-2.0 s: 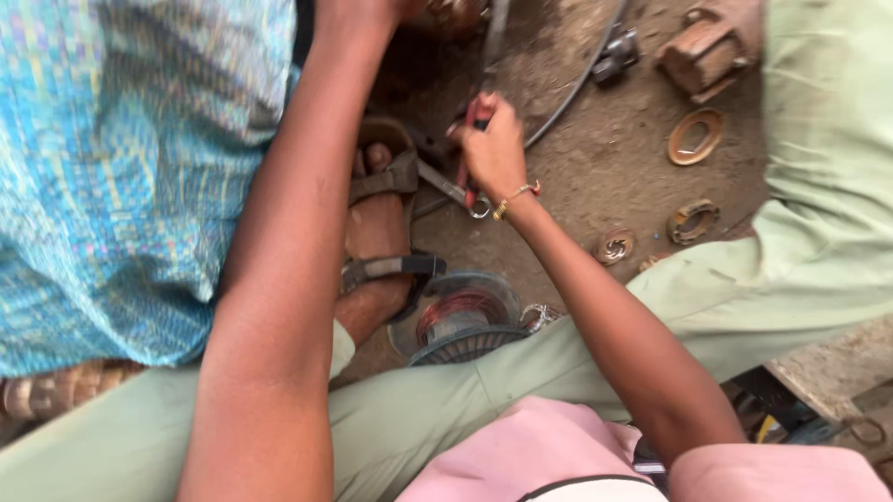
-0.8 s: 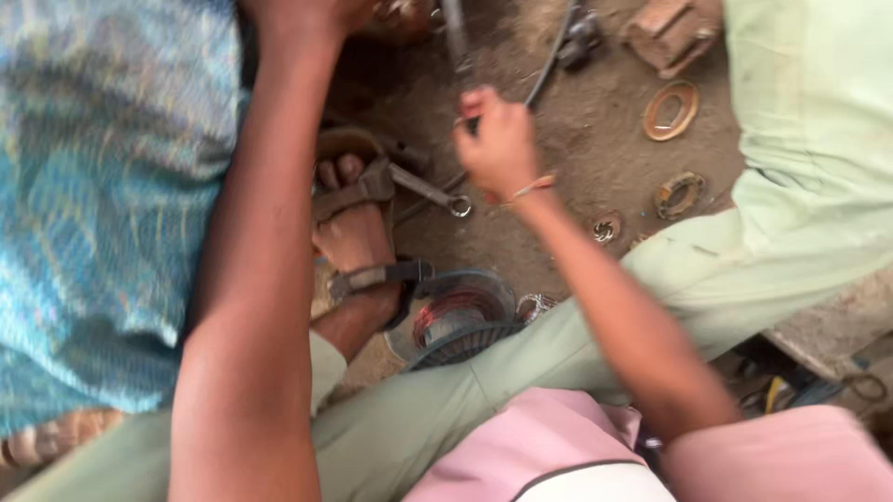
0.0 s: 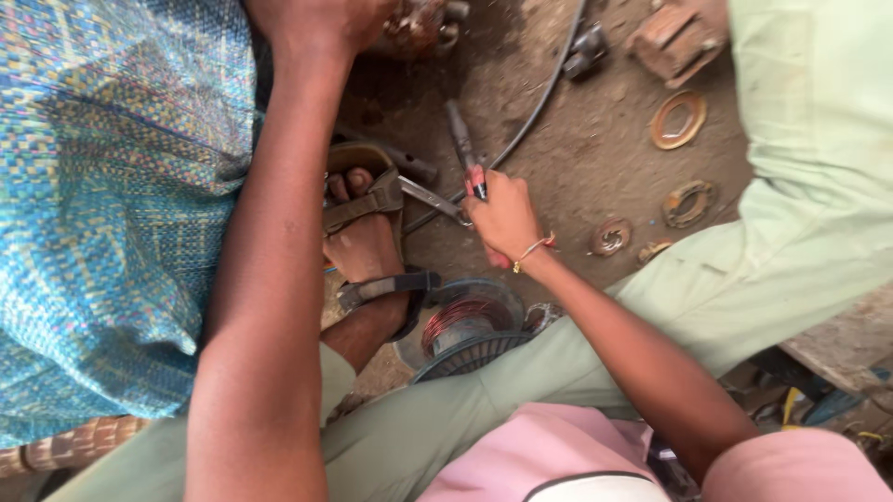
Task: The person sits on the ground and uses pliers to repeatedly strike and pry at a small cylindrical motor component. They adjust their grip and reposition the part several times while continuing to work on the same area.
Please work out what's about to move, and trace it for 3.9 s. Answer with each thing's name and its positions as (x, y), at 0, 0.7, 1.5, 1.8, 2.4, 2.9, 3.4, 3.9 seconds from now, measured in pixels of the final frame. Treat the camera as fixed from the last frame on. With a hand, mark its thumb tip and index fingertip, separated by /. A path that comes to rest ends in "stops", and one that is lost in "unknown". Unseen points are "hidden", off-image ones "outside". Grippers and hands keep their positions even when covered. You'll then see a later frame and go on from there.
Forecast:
red-handled pliers: (474, 179) (419, 188) (400, 144) (395, 142) (388, 143) (365, 157) (428, 156) (482, 110)
right hand: (469, 194)/(475, 191) (419, 222)/(425, 209) (401, 172)/(388, 151) (395, 178)/(392, 167) (399, 177)/(403, 174) (374, 205)/(368, 180) (427, 202)/(416, 170) (476, 142)/(461, 113)

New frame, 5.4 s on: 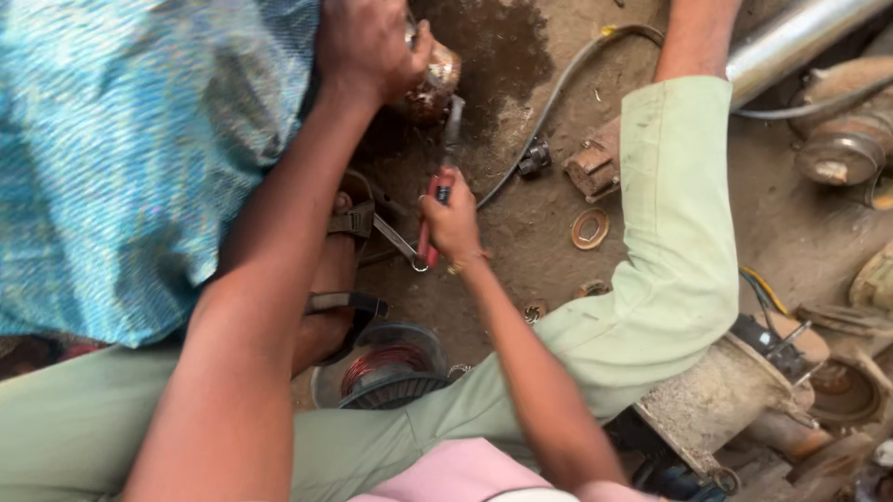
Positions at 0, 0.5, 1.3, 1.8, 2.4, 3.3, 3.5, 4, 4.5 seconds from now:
red-handled pliers: (442, 181) (448, 176) (435, 183) (430, 180) (440, 175) (431, 180) (434, 182) (424, 174) (437, 181)
rusty cylindrical motor: (416, 75) (410, 73) (401, 73) (403, 70) (396, 69) (405, 71) stops
left hand: (421, 25)/(395, 19) (414, 26)/(389, 11) (409, 27)/(382, 16) (411, 23)/(381, 16) (409, 23)/(379, 15) (410, 24)/(382, 15) (412, 22)/(384, 12) (409, 25)/(383, 11) (405, 26)/(384, 4)
right hand: (428, 186)/(435, 172) (437, 164)/(444, 163) (420, 188)/(431, 170) (403, 193)/(419, 189) (427, 158)/(434, 171) (410, 197)/(423, 183) (421, 202)/(420, 182) (408, 194)/(423, 177) (427, 184)/(436, 180)

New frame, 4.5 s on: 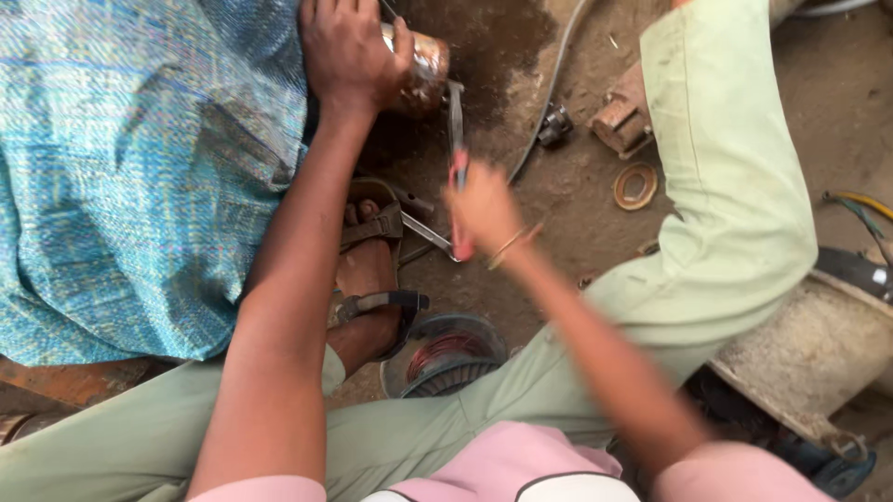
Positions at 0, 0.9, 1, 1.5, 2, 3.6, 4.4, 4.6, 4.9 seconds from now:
red-handled pliers: (459, 167) (459, 165) (467, 163) (443, 159) (465, 145) (531, 226) (666, 221) (664, 214) (567, 170)
rusty cylindrical motor: (405, 67) (403, 69) (401, 67) (401, 67) (399, 67) (397, 62) (369, 42) stops
silver wrench: (427, 234) (427, 234) (427, 234) (427, 234) (427, 234) (427, 234) (408, 223) (411, 171) (361, 69)
left hand: (395, 24)/(372, 9) (396, 21)/(372, 19) (395, 18)/(370, 19) (394, 19)/(369, 17) (394, 19)/(366, 15) (386, 14)/(365, 12) (400, 195)/(409, 188) (405, 168)/(420, 155) (338, 100)/(353, 73)
right hand: (449, 173)/(459, 167) (446, 183)/(453, 170) (460, 169)/(461, 171) (433, 186)/(448, 169) (447, 129)/(455, 155) (515, 238)/(525, 248) (684, 242)/(650, 232) (677, 226)/(649, 205) (566, 172)/(550, 164)

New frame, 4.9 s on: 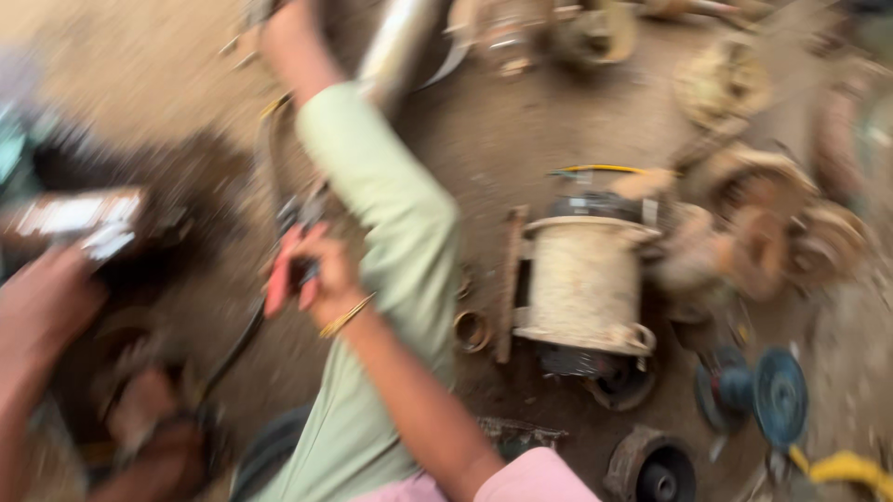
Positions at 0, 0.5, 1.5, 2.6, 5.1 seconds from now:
red-handled pliers: (297, 248) (287, 248) (276, 295) (246, 287) (243, 289)
rusty cylindrical motor: (81, 223) (81, 223) (110, 237) (142, 240) hidden
silver wrench: (95, 251) (70, 354) (94, 409) hidden hidden
left hand: (109, 286)/(120, 261) (87, 381)/(79, 371) (141, 273)/(110, 207) (167, 276)/(157, 218) unknown
right hand: (294, 249)/(283, 250) (281, 247)/(284, 242) (276, 319)/(261, 303) (254, 311)/(241, 295) (236, 320)/(238, 308)

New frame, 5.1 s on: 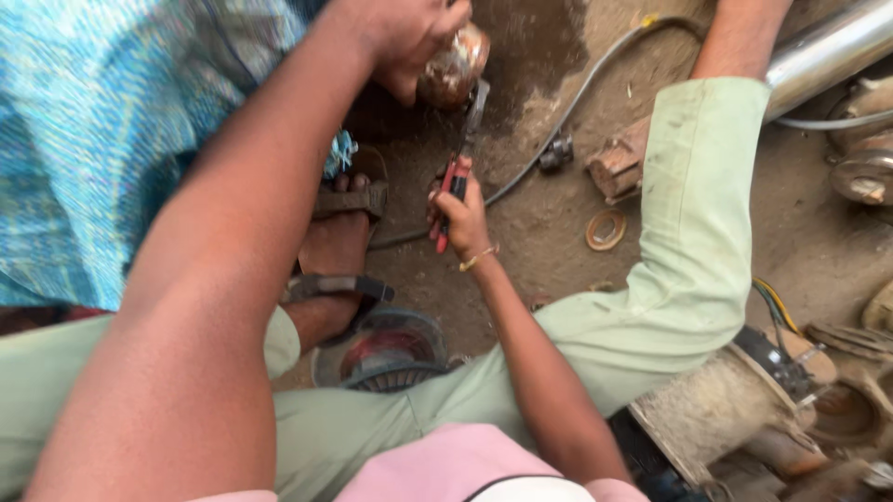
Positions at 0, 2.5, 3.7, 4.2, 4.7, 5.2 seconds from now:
red-handled pliers: (459, 167) (509, 148) (461, 164) (468, 173) (502, 167) (454, 164)
right hand: (435, 194)/(439, 178) (509, 130)/(494, 145) (437, 191)/(456, 182) (447, 172)/(452, 169) (498, 139)/(484, 162) (435, 192)/(455, 187)

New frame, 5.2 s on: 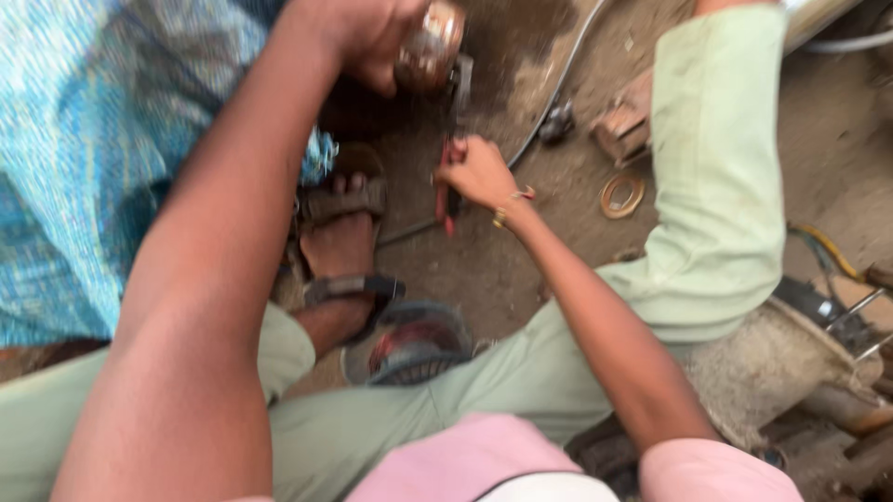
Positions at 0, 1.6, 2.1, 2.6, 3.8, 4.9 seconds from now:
red-handled pliers: (453, 146) (486, 175) (473, 167) (490, 148) (474, 151) (469, 148)
left hand: (393, 89)/(420, 12) (380, 80)/outside unknown
right hand: (438, 178)/(458, 170) (478, 192)/(487, 200) (479, 200)/(462, 189) (489, 161)/(484, 178) (464, 163)/(470, 174) (454, 163)/(463, 166)

